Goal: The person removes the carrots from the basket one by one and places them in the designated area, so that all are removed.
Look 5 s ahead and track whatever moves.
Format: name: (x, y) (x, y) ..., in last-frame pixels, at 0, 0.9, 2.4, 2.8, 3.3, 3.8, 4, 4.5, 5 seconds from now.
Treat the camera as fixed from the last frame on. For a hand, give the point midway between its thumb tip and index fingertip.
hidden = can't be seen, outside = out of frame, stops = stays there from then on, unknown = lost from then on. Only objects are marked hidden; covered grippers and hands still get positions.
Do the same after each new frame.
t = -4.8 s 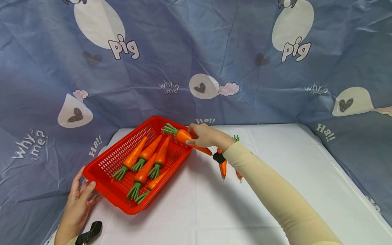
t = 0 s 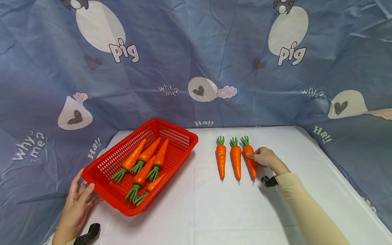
right hand: (248, 158) (250, 157) (246, 143) (229, 133) (201, 131) (177, 137) (172, 139) (165, 148) (163, 154)

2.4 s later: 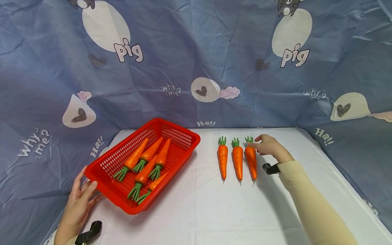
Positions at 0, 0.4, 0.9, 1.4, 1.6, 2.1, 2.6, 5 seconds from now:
right hand: (247, 143) (231, 134) (203, 131) (180, 136) (174, 139) (168, 147) (165, 153) (160, 155)

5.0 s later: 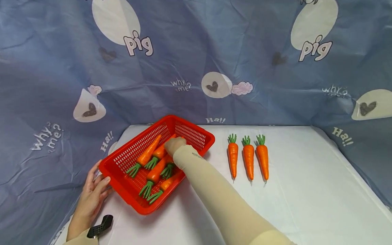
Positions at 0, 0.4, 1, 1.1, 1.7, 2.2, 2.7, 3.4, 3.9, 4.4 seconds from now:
orange toy carrot: (171, 160) (171, 159) (167, 158) (164, 158) (165, 155) (168, 145) (176, 141) (189, 137) (207, 131) (222, 130)
right hand: (168, 152) (167, 152) (163, 153) (163, 156) (164, 156) (165, 147) (170, 143) (182, 138) (199, 130) (215, 130)

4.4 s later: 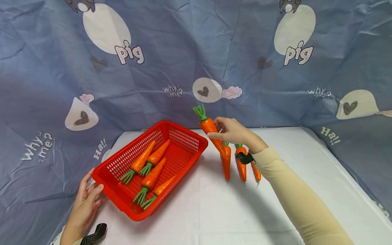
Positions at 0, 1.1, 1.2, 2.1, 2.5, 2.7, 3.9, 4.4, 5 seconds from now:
orange toy carrot: (213, 133) (252, 138) (255, 140) (270, 151) (271, 156) (271, 158) (266, 158) (266, 158) (262, 158)
right hand: (207, 133) (247, 136) (250, 138) (265, 148) (267, 153) (267, 155) (262, 152) (263, 148) (252, 138)

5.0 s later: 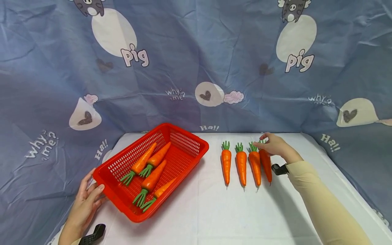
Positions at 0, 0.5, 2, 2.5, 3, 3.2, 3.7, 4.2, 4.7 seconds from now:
right hand: (253, 143) (232, 138) (183, 139) (172, 152) (162, 169) (160, 174) (158, 185) (153, 186) (152, 185)

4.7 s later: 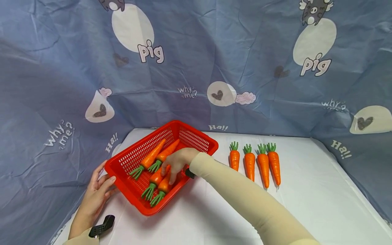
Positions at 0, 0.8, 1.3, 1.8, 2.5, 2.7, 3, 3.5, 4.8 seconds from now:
orange toy carrot: (166, 183) (168, 183) (169, 183) (169, 183) (169, 181) (168, 180) (168, 170) (169, 153) (213, 149)
right hand: (162, 181) (166, 179) (172, 178) (172, 178) (170, 177) (169, 176) (168, 168) (170, 153) (209, 148)

